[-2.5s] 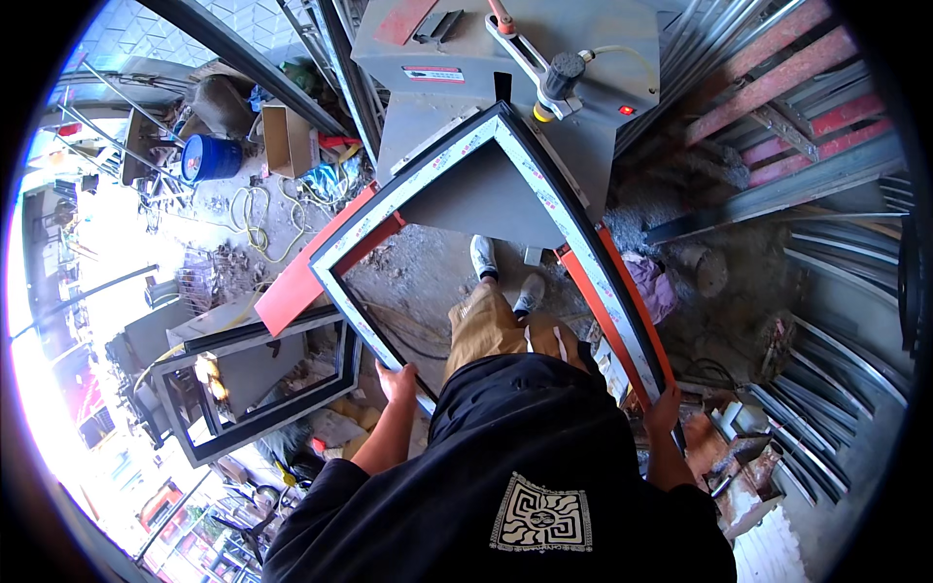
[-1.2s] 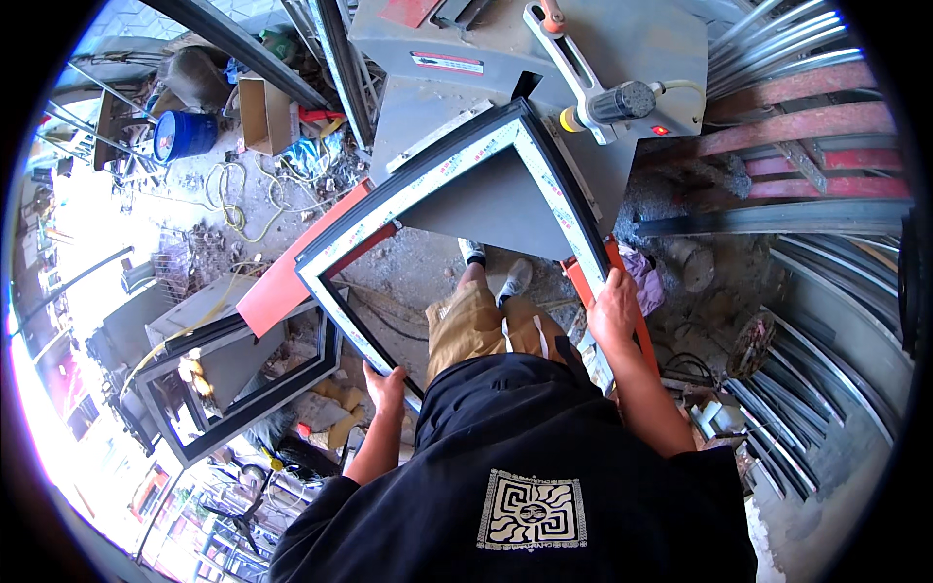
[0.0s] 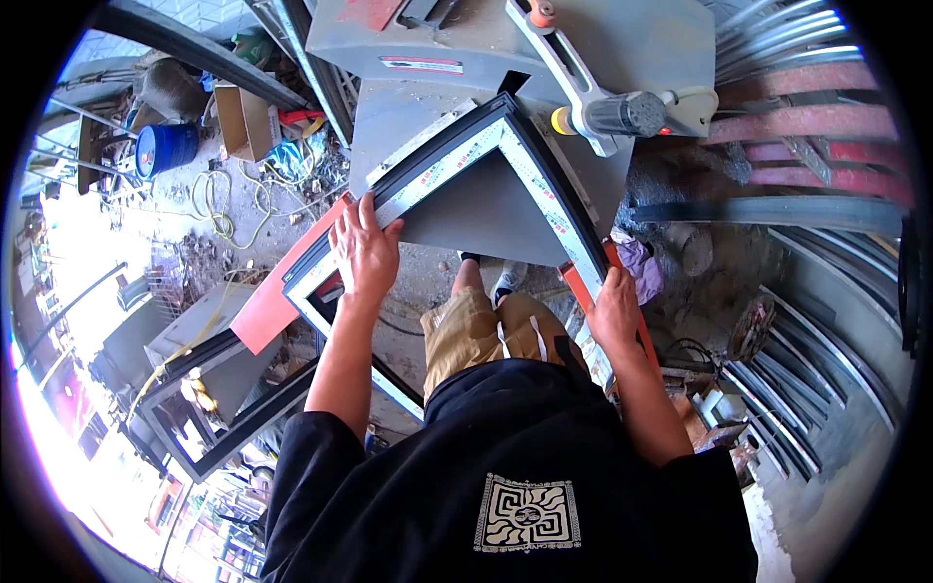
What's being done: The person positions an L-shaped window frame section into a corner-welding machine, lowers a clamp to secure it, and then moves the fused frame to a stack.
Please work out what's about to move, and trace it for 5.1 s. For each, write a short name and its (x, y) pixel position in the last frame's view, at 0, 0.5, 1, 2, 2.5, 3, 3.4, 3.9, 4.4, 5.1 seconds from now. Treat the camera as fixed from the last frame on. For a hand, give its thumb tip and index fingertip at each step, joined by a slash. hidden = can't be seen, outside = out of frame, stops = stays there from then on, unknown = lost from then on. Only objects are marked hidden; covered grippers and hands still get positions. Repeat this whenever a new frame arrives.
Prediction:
swivel clamp arm with cylinder and yellow pad: (601, 115) (601, 115) (601, 115) (601, 115) (601, 115) (550, 106) (528, 109) (528, 118) stops
left hand: (398, 217)/(367, 190) (440, 184)/(421, 145) (444, 181)/(421, 148) (443, 171)/(420, 140) (448, 172)/(425, 140) (450, 171)/(425, 140) stops
right hand: (596, 294)/(611, 265) (594, 298)/(608, 269) (598, 293)/(609, 268) (580, 266)/(599, 238) (573, 266)/(604, 225) (522, 129)/(541, 124) (491, 126)/(514, 120) (546, 173)/(586, 139) (566, 229)/(591, 196) (569, 229)/(592, 194)

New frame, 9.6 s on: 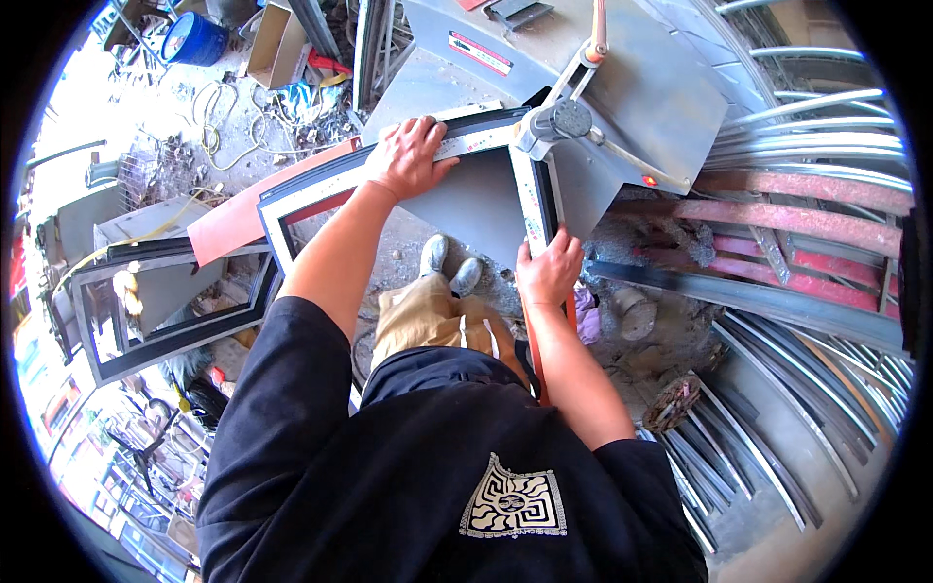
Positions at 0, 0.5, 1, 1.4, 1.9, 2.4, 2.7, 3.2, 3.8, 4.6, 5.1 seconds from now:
dark window frame with white protective film: (513, 136) (511, 138) (514, 135) (512, 135) (510, 134) (511, 128) (502, 120) (513, 113) (474, 178) (372, 288) (381, 286)
swivel clamp arm with cylinder and yellow pad: (551, 122) (551, 122) (573, 137) (626, 143) stops
left hand: (450, 158)/(441, 123) (453, 161)/(442, 127) (451, 164)/(442, 128) (444, 163)/(438, 127) (440, 164)/(434, 127) (400, 168)/(378, 132) (305, 275)/(271, 264) (318, 314)/(318, 311) (275, 340)/(302, 350) (239, 308)/(258, 319) (240, 299)/(258, 311)
right hand: (529, 241)/(564, 222) (523, 231)/(571, 216) (543, 156)/(597, 141) (597, 165)/(622, 174) (529, 305)/(564, 281) (540, 327)/(562, 310) (540, 321)/(560, 308) (541, 320)/(568, 303) (502, 403)/(530, 387) (443, 426)/(474, 417) (436, 422)/(470, 417)

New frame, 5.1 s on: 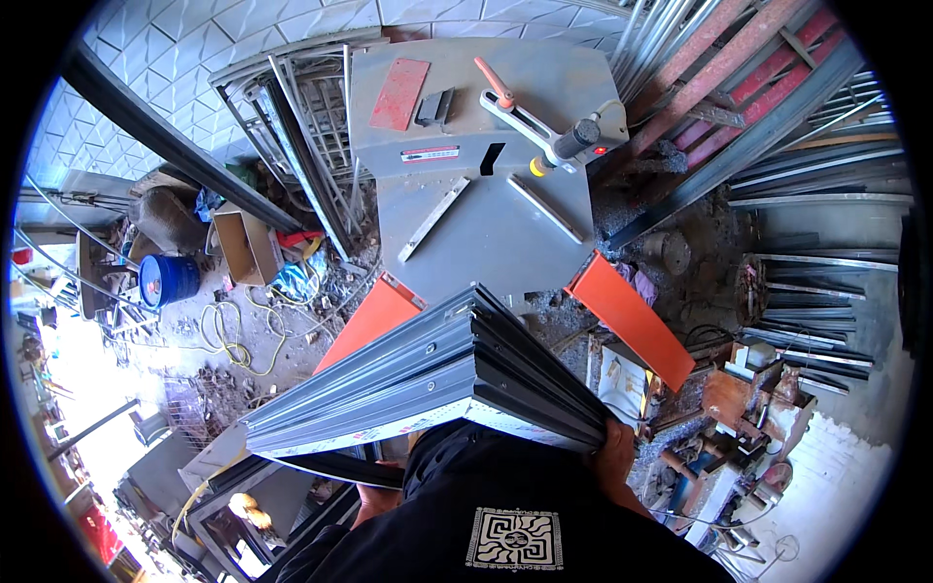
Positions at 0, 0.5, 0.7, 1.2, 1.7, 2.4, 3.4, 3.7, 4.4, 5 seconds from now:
dark window frame with white protective film: (472, 373) (508, 301) (479, 281) (510, 258) (493, 205) (483, 195) stops
left hand: (360, 460)/(382, 460) (342, 447)/(370, 452) (349, 436)/(371, 435) (363, 408)/(373, 408) (425, 400)/(403, 346) (380, 347)/(371, 304) (424, 265)/(423, 226) (436, 260)/(430, 222) stops
right hand: (586, 441)/(608, 415) (585, 438)/(610, 408) (590, 429)/(616, 404) (597, 441)/(617, 424) (576, 458)/(595, 449) (525, 460)/(547, 456) (517, 447)/(541, 451) (517, 447)/(543, 451) (547, 434)/(576, 430) (558, 267)/(573, 232)

